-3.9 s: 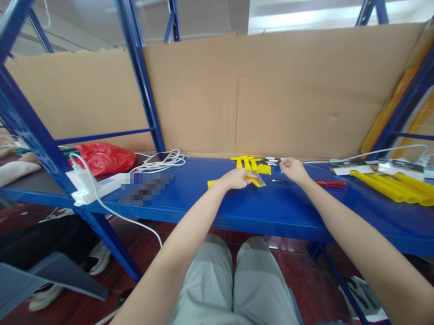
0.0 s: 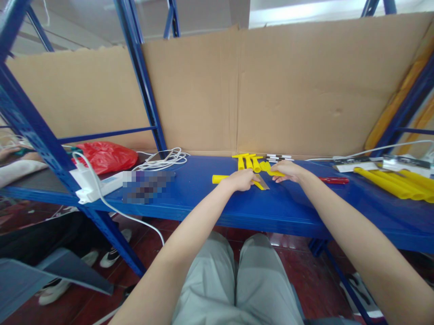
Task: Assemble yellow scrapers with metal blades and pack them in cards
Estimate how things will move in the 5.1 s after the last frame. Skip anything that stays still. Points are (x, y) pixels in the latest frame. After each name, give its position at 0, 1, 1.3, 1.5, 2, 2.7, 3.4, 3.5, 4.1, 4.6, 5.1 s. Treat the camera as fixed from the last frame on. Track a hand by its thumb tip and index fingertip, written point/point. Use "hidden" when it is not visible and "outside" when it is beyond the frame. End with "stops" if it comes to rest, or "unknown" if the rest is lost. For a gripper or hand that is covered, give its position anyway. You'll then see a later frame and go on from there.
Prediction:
yellow scraper with metal blade: (243, 180) (244, 172) (244, 172) (244, 173) (244, 178) (245, 178) (245, 178) (245, 178) (244, 179) (244, 178) (245, 170)
yellow plastic clamp plate: (276, 173) (275, 171) (273, 172) (272, 173) (277, 175) (276, 178) (268, 179) (267, 179) (263, 181) (262, 181) (264, 167)
left hand: (252, 183)/(261, 183) (253, 171)/(263, 168) (253, 171)/(264, 168) (251, 173)/(264, 168) (254, 179)/(261, 181) (256, 181)/(257, 183) (255, 182)/(258, 176) (255, 182)/(258, 175) (255, 182)/(260, 175) (255, 180)/(256, 183) (252, 170)/(263, 168)
right hand: (267, 172)/(268, 170) (263, 170)/(271, 173) (262, 172)/(270, 173) (262, 172)/(268, 174) (270, 175)/(272, 175) (269, 175)/(274, 176) (265, 176)/(270, 173) (262, 175)/(268, 174) (259, 175)/(263, 175) (257, 175)/(264, 174) (261, 165)/(265, 165)

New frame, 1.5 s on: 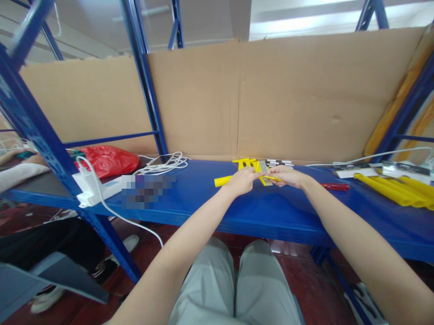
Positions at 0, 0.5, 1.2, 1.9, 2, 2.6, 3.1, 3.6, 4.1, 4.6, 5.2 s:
yellow plastic clamp plate: (273, 178) (277, 180) (276, 183) (268, 184) (267, 184) (263, 186) (262, 186) (264, 172) (263, 171) (262, 171) (259, 171)
left hand: (252, 178)/(264, 173) (254, 184)/(262, 185) (256, 186)/(258, 188) (255, 187)/(259, 181) (256, 187)/(259, 180) (255, 187)/(261, 180) (255, 185)/(256, 188) (252, 175)/(263, 173) (254, 175)/(263, 170) (252, 174)/(261, 170) (251, 174)/(259, 170)
right hand: (262, 177)/(269, 180) (271, 180)/(272, 180) (269, 180)/(274, 181) (265, 180)/(270, 178) (263, 180)/(269, 179) (259, 180)/(264, 180) (257, 180)/(265, 179) (261, 170)/(265, 170) (260, 170)/(267, 170) (260, 168)/(267, 170) (257, 168)/(263, 171)

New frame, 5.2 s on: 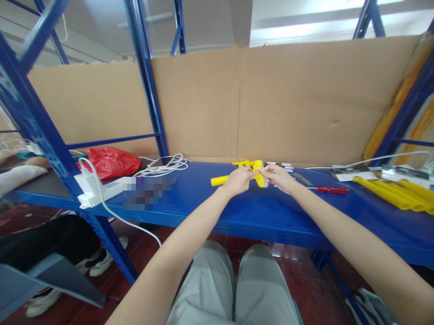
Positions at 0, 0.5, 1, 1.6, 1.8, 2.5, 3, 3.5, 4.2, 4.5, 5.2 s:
yellow plastic clamp plate: (259, 173) (259, 175) (260, 175) (264, 174) (269, 171) (272, 172) (273, 173) (278, 170) (272, 172) (274, 168) (264, 175)
right hand: (257, 170)/(263, 173) (258, 173)/(260, 174) (260, 176)/(257, 160) (260, 174)/(263, 167) (262, 171)/(266, 165) (264, 176)/(265, 168) (261, 178)/(264, 168) (266, 174)/(268, 168) (268, 167)/(270, 158) (269, 165)/(274, 164) (263, 169)/(263, 168)

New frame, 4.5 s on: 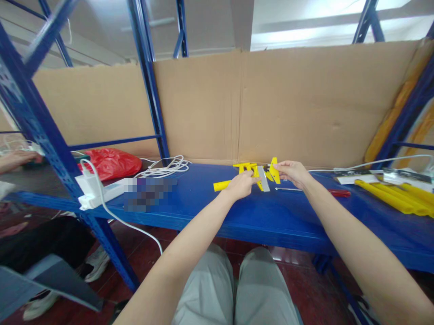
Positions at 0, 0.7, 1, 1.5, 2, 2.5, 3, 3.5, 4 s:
yellow plastic clamp plate: (275, 171) (265, 178) (264, 179) (261, 179) (259, 177) (260, 177) (259, 177) (258, 179) (260, 182)
right hand: (270, 167)/(275, 167) (264, 172)/(264, 170) (262, 173)/(261, 174) (260, 179)/(262, 184) (259, 178)/(258, 181) (258, 177)/(258, 181) (258, 177)/(259, 181) (259, 177)/(257, 182) (264, 176)/(257, 181)

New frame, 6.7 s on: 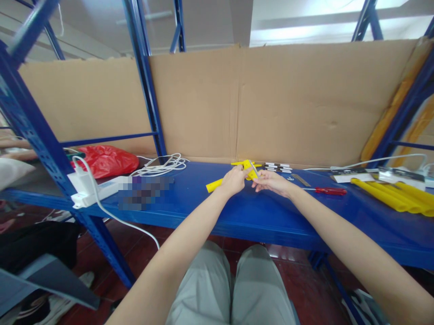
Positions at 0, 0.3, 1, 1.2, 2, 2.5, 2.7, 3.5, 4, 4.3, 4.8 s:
yellow scraper with metal blade: (235, 179) (236, 179) (240, 184) (240, 184) (240, 184) (239, 184) (240, 185) (240, 185) (243, 185) (245, 186) (246, 187)
yellow plastic clamp plate: (250, 171) (251, 172) (258, 182) (257, 183) (257, 183) (257, 183) (257, 184) (258, 184) (261, 185) stops
left hand: (244, 176)/(251, 169) (246, 177)/(254, 171) (250, 183)/(258, 179) (250, 183)/(257, 179) (250, 183)/(256, 179) (251, 184)/(257, 180) (252, 186)/(257, 181) (252, 186)/(258, 181) (255, 188)/(262, 183) (257, 190)/(265, 185) (258, 189)/(265, 186)
right hand: (251, 181)/(254, 179) (252, 181)/(252, 180) (274, 176)/(272, 177) (272, 177)/(269, 177) (269, 178)/(262, 177) (276, 179)/(268, 176) (284, 180)/(276, 176) (287, 180)/(279, 179) (281, 181)/(279, 182) (280, 182)/(280, 185) (265, 172)/(265, 175)

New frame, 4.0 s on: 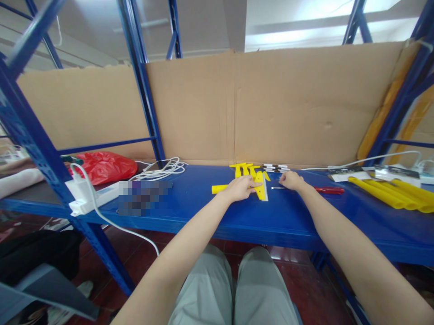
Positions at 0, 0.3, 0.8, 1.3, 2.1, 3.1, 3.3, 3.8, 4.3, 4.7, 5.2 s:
yellow scraper with metal blade: (242, 187) (244, 188) (245, 189) (244, 189) (245, 188) (241, 184) (241, 185) (240, 185) (236, 181) (233, 181) (233, 181)
yellow plastic clamp plate: (260, 187) (263, 187) (263, 188) (263, 189) (263, 189) (258, 180) (258, 182) (257, 182) (255, 175) (251, 174) (251, 174)
left hand: (254, 190)/(261, 184) (256, 191)/(264, 186) (257, 191)/(264, 187) (257, 192)/(264, 189) (257, 191)/(264, 188) (251, 184)/(259, 177) (252, 185)/(256, 172) (250, 185)/(255, 174) (246, 177)/(251, 168) (242, 176)/(247, 167) (242, 177)/(247, 167)
right hand: (280, 181)/(278, 183) (279, 183)/(279, 186) (263, 173)/(264, 176) (261, 178)/(263, 180) (263, 180)/(263, 176) (258, 182)/(259, 181) (257, 183)/(258, 182) (256, 183)/(258, 181) (254, 175)/(256, 175) (253, 179)/(255, 179) (253, 182)/(256, 182)

